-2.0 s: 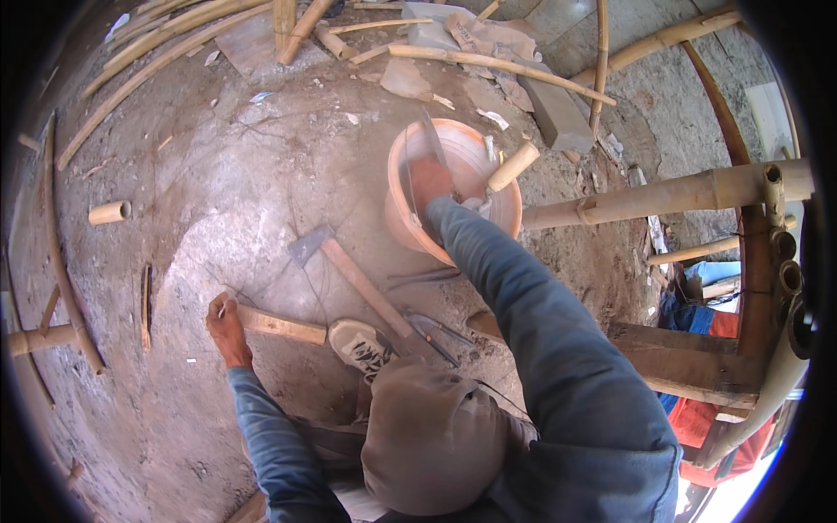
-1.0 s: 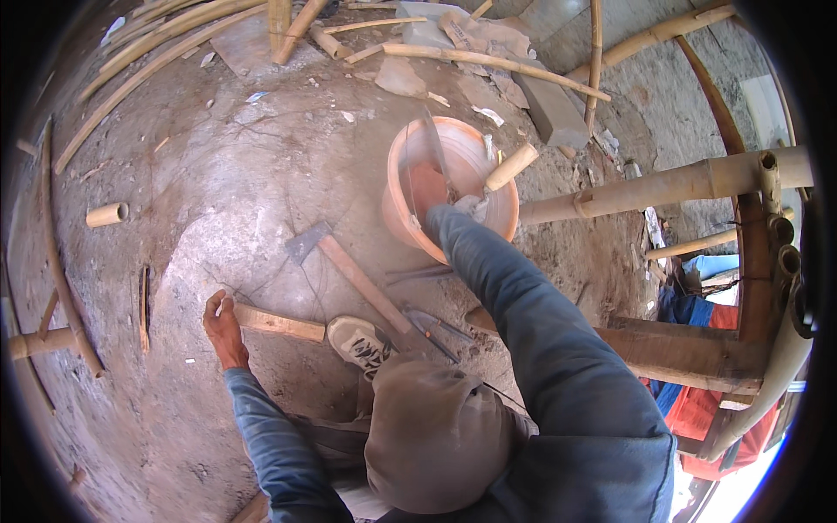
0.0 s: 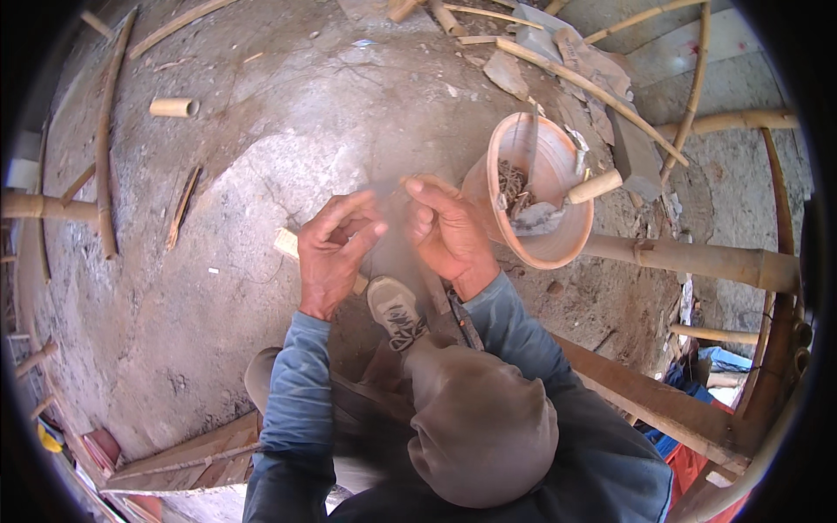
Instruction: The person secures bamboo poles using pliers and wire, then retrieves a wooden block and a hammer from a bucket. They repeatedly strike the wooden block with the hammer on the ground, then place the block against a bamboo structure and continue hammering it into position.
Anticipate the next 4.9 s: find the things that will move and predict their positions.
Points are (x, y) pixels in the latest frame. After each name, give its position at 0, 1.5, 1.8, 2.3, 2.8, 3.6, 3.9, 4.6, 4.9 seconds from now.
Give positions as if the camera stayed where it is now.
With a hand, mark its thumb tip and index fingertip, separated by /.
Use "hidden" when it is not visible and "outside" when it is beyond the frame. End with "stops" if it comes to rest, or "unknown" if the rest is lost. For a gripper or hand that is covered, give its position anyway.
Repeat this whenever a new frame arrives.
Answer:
hatchet-style hammer with wooden handle: (433, 285) (411, 215) (412, 222) (394, 216) (370, 205) (324, 164) (323, 168) (357, 159) (373, 168)
wooden block: (296, 248) (295, 168) (289, 167) (289, 171) (289, 171) (290, 159) (288, 159) (298, 153) (324, 154)
left hand: (378, 226)/(371, 195) (311, 154)/(306, 152) (271, 154)/(273, 152) (268, 168)/(267, 168) (276, 152)/(273, 150) (294, 157)/(290, 150) (295, 158)/(291, 151) (312, 162)/(301, 144) (333, 168)/(326, 147)
right hand: (418, 182)/(408, 181) (401, 252)/(399, 240) (407, 257)/(404, 247) (393, 253)/(388, 242) (370, 236)/(368, 235) (328, 194)/(340, 184) (328, 196)/(342, 187) (353, 190)/(362, 192) (370, 197)/(380, 200)

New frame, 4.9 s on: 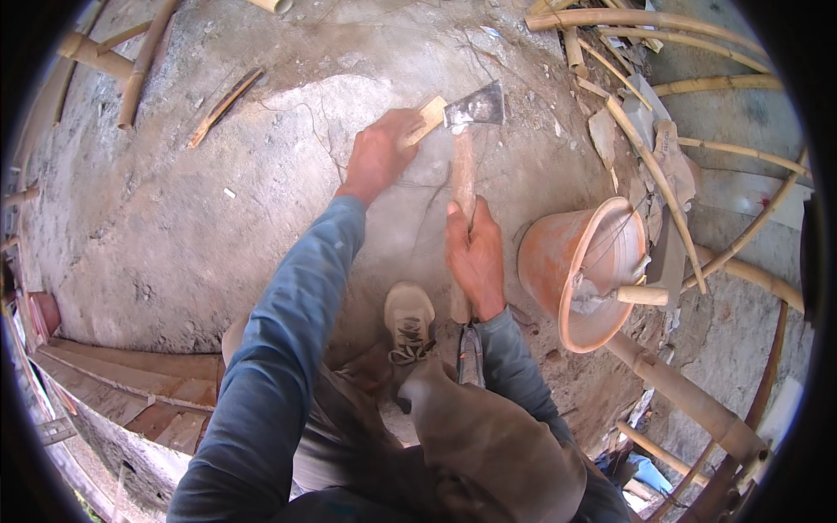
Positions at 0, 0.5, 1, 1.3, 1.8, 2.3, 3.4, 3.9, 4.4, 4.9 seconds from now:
hatchet-style hammer with wooden handle: (464, 173) (441, 169) (439, 162) (446, 175) (443, 171) (479, 177) (468, 160) (482, 163) (468, 186) (485, 192)
left hand: (416, 147)/(421, 121) (414, 142)/(417, 117) (413, 146)/(416, 122) (420, 140)/(422, 124) (415, 136)/(419, 124) (410, 135)/(415, 124) (418, 139)/(416, 122) (398, 167)/(390, 131) (407, 164)/(397, 126) (400, 167)/(393, 130)
right hand: (451, 205)/(455, 211) (436, 205)/(448, 200) (434, 206)/(446, 194) (437, 210)/(450, 204) (440, 216)/(454, 207) (445, 209)/(460, 199) (452, 200)/(466, 197) (453, 210)/(465, 206) (448, 215)/(457, 215) (444, 223)/(459, 223)

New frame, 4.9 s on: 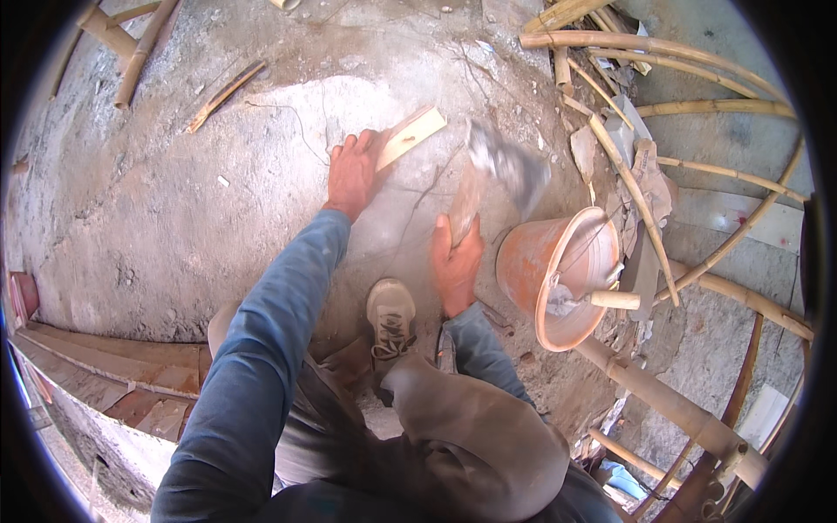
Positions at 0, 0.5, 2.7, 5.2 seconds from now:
hatchet-style hammer with wooden handle: (471, 194) (502, 191) (460, 215) hidden
wooden block: (402, 140) (382, 102) (376, 89) hidden
left hand: (390, 166)/(387, 130) (360, 114)/(384, 111) (334, 92)/(381, 93) unknown
right hand: (431, 219)/(445, 221) (474, 221)/(475, 224) (441, 244)/(438, 253) unknown

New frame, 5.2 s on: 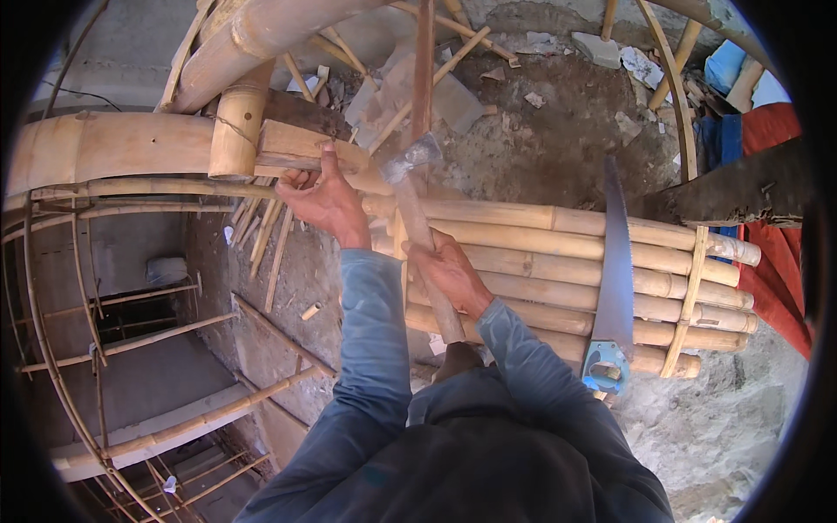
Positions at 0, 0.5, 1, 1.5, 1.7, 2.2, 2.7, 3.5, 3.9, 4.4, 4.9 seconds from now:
hatchet-style hammer with wooden handle: (416, 225) (388, 227) (388, 235) (388, 230) (388, 201) (479, 232) (388, 204) (359, 205) (377, 202) (498, 256) (355, 205)
left hand: (327, 144)/(301, 167) (327, 156)/(301, 181) (272, 149)/(289, 105) (272, 141)/(282, 99) (268, 147)/(276, 105) (270, 139)/(281, 98) (277, 138)/(289, 98) (275, 142)/(286, 103) (266, 134)/(277, 98) (282, 130)/(294, 88) (271, 126)/(284, 111)
right hand: (407, 245)/(409, 249) (388, 218)/(380, 235) (381, 218)/(374, 234) (388, 204)/(375, 219) (370, 214)/(364, 221) (447, 229)/(418, 222) (362, 217)/(354, 227) (342, 233)/(345, 251) (359, 224)/(357, 244) (439, 218)/(417, 223) (341, 229)/(349, 249)

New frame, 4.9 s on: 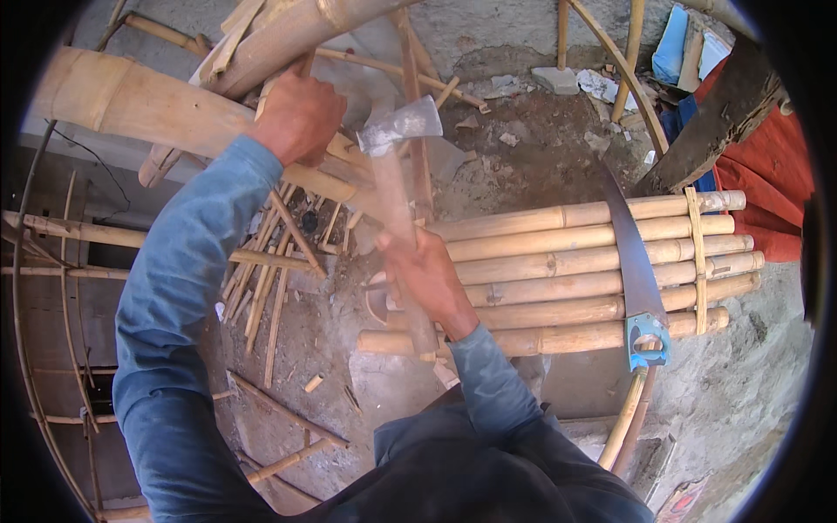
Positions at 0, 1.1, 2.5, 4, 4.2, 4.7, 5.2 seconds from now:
hatchet-style hammer with wooden handle: (395, 207) (513, 193) (426, 193) (455, 224) (461, 208) (483, 287) (457, 295)
left hand: (301, 136)/(313, 124) (311, 145)/(323, 112) (307, 144)/(313, 112) (370, 151)/(381, 113) (369, 286)/(368, 271) (387, 429)/(386, 427) (384, 355)/(388, 351)
right hand: (383, 231)/(389, 257) (491, 193)/(466, 205) (410, 219)/(403, 226) (441, 238)/(438, 253) (441, 213)/(430, 227) (471, 301)/(470, 315) (443, 307)/(449, 316)

